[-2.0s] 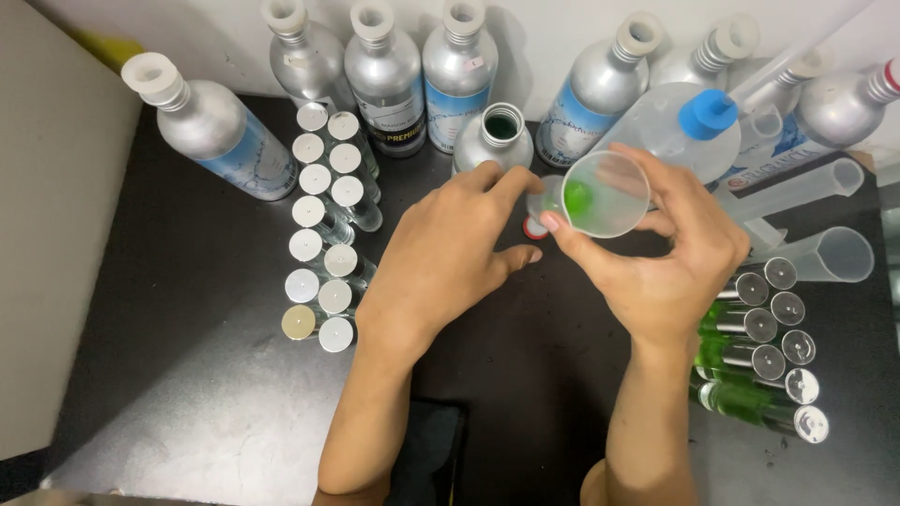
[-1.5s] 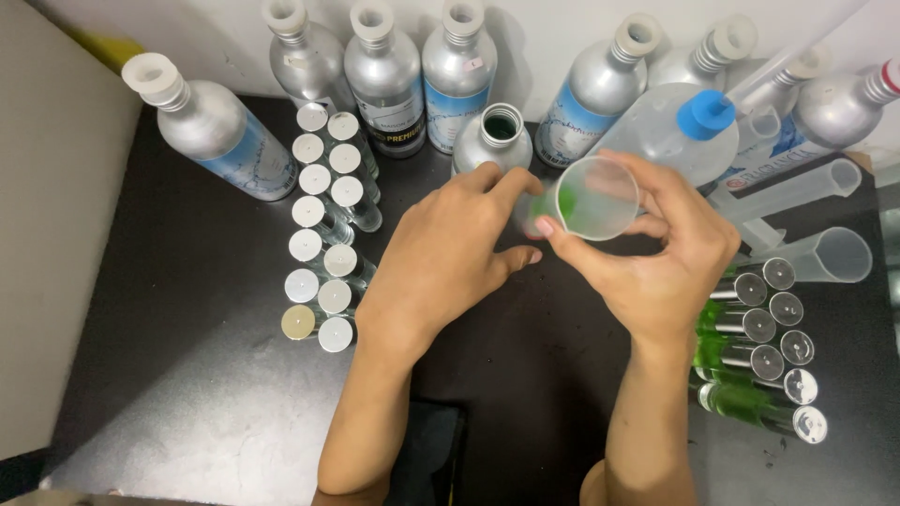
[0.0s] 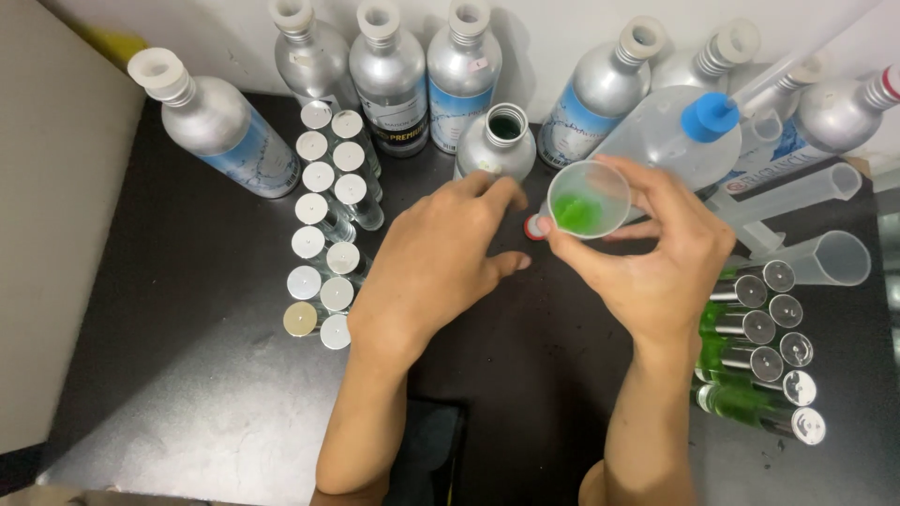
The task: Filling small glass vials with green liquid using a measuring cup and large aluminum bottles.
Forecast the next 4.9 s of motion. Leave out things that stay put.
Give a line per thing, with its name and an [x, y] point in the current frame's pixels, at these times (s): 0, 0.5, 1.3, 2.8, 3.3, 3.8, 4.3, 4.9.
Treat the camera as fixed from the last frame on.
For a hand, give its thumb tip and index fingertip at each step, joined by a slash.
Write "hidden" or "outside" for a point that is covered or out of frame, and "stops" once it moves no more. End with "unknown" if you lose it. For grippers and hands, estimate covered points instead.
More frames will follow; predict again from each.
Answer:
clear plastic conical measuring cup: [581, 205] [552, 261] [550, 243] [578, 221] [575, 213] [575, 229] [606, 239] [603, 244]
left hand: [524, 265]/[512, 212] [408, 213]/[375, 176] [458, 234]/[439, 187] [490, 257]/[473, 207] [489, 255]/[469, 207] [492, 249]/[469, 203] [533, 252]/[465, 237] [520, 254]/[475, 258]
right hand: [540, 210]/[602, 160] [530, 289]/[543, 228] [534, 267]/[558, 211] [547, 213]/[593, 167] [540, 212]/[589, 168] [544, 217]/[595, 173] [564, 223]/[638, 174] [564, 229]/[638, 178]

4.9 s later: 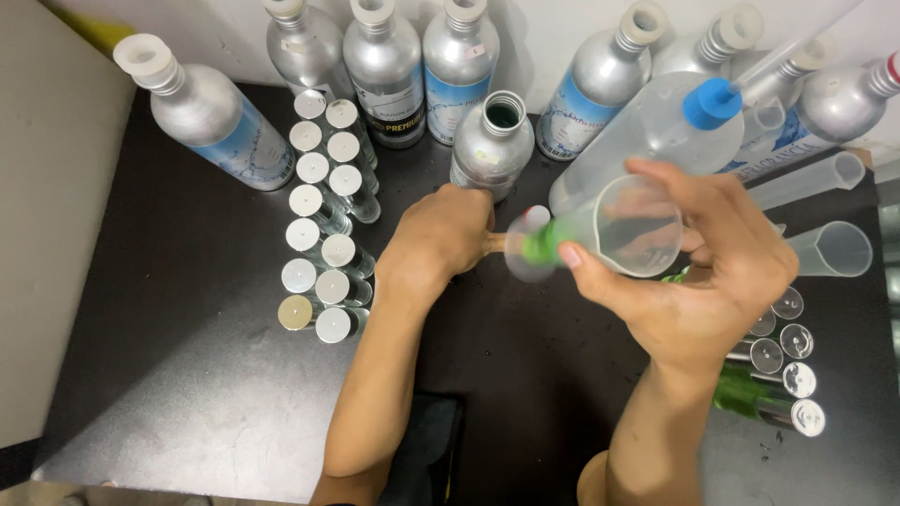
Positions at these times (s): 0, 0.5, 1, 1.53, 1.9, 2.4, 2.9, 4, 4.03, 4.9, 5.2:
left hand: [517, 246]/[472, 250] [533, 255]/[469, 248] [541, 253]/[468, 241] [547, 256]/[460, 250] [544, 259]/[464, 247] [542, 258]/[463, 249] [535, 253]/[455, 257] [541, 251]/[462, 249] [543, 251]/[462, 249] [549, 260]/[467, 247] [542, 261]/[464, 253]
right hand: [562, 219]/[637, 165] [553, 223]/[620, 174] [552, 227]/[621, 173] [558, 215]/[632, 165] [561, 212]/[638, 156] [566, 213]/[639, 158] [558, 218]/[629, 158] [560, 204]/[636, 152] [560, 206]/[635, 152] [552, 216]/[623, 158] [551, 221]/[617, 165]

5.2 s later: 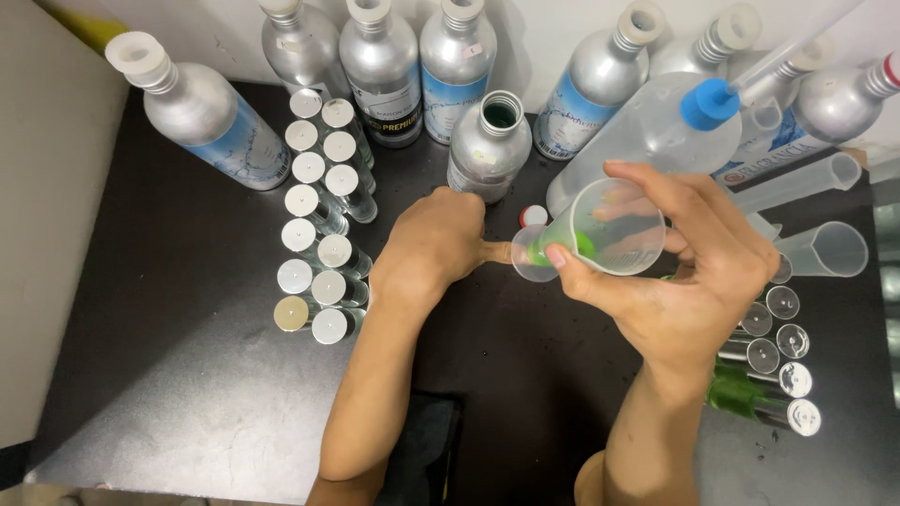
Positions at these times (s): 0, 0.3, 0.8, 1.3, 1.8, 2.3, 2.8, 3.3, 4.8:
clear plastic conical measuring cup: [591, 235] [586, 239] [587, 238] [600, 230] [624, 212] [594, 225] [594, 226] [587, 229] [593, 217]
left hand: [539, 261]/[460, 254] [533, 255]/[456, 252] [537, 248]/[459, 248] [549, 241]/[459, 255] [483, 254]/[462, 241] [442, 245]/[465, 240] [436, 243]/[464, 243] [428, 247]/[461, 249] [538, 216]/[479, 208]
right hand: [548, 223]/[614, 166] [540, 231]/[606, 171] [538, 235]/[609, 174] [550, 224]/[628, 166] [577, 201]/[662, 146] [545, 214]/[622, 153] [553, 213]/[620, 155] [548, 216]/[609, 160] [559, 200]/[624, 150]

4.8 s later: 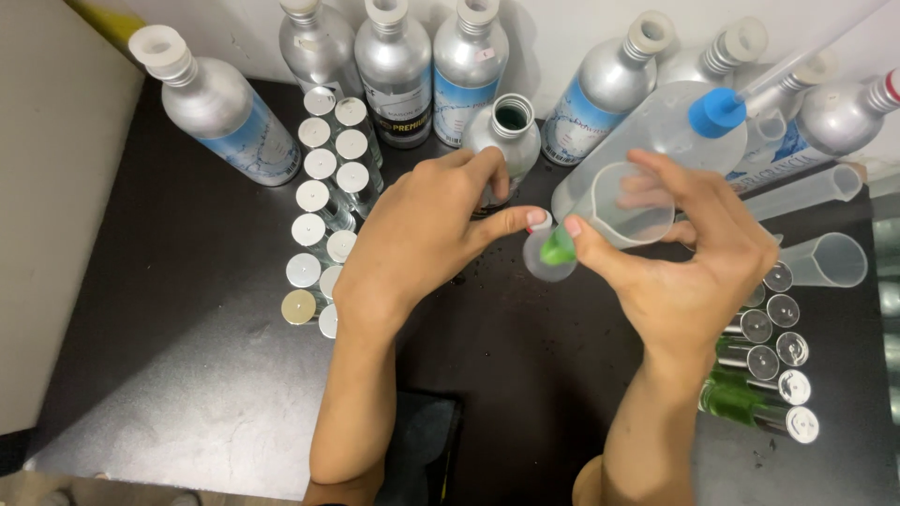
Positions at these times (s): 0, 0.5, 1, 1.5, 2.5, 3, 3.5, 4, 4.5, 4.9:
left hand: [550, 217]/[491, 208] [536, 207]/[499, 192] [537, 206]/[504, 195] [535, 202]/[502, 191] [528, 201]/[497, 188] stops
right hand: [569, 202]/[635, 155] [571, 199]/[635, 157] [572, 198]/[637, 151] [569, 202]/[634, 156] [567, 203]/[633, 164] [556, 213]/[618, 172] [556, 215]/[617, 171] [571, 204]/[628, 162] [561, 207]/[620, 162] [558, 206]/[618, 157]

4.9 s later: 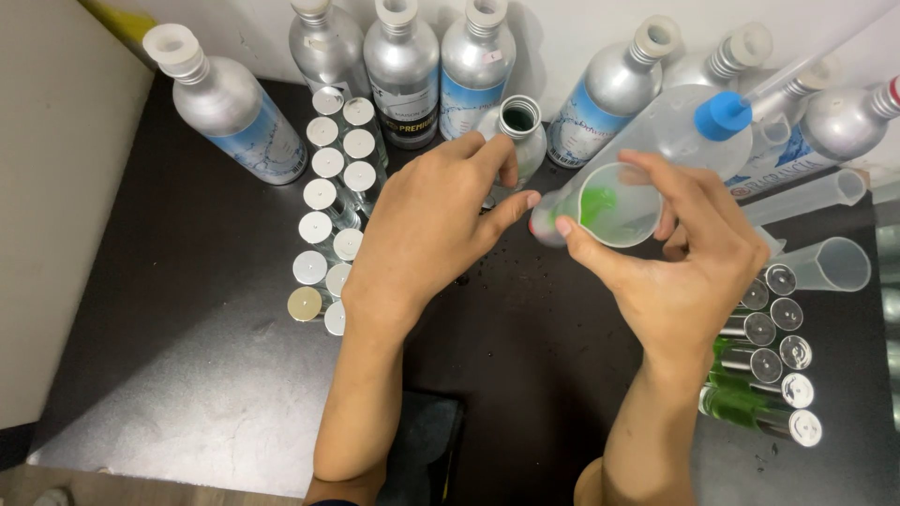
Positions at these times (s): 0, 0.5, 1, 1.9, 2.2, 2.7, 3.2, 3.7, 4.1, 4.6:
right hand: [565, 205]/[626, 156] [563, 208]/[625, 156] [566, 205]/[624, 154] [564, 203]/[626, 156] [562, 211]/[617, 162] [555, 212]/[605, 163] [558, 208]/[604, 160] [554, 212]/[605, 162] [559, 208]/[618, 163] [567, 204]/[626, 154]

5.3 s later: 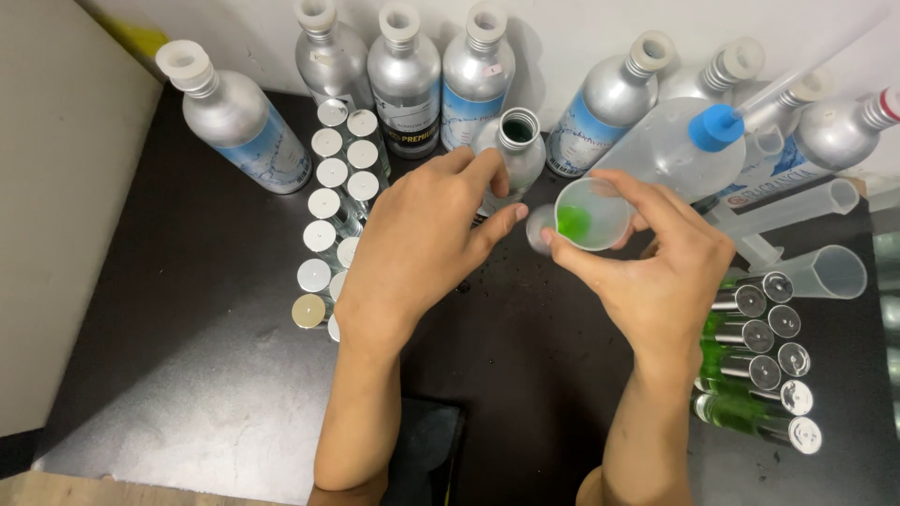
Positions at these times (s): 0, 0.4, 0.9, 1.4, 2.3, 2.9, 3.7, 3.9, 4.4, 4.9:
clear plastic conical measuring cup: [581, 219] [564, 237] [563, 234] [569, 233] [576, 226] [577, 229] [588, 220] [584, 222] [593, 213] [596, 215]
right hand: [550, 223]/[596, 178] [542, 251]/[571, 198] [546, 246]/[571, 198] [555, 243]/[579, 195] [557, 231]/[590, 182] [556, 232]/[593, 181] [568, 221]/[602, 172] [560, 220]/[607, 175] [568, 213]/[615, 165] [570, 217]/[625, 166]

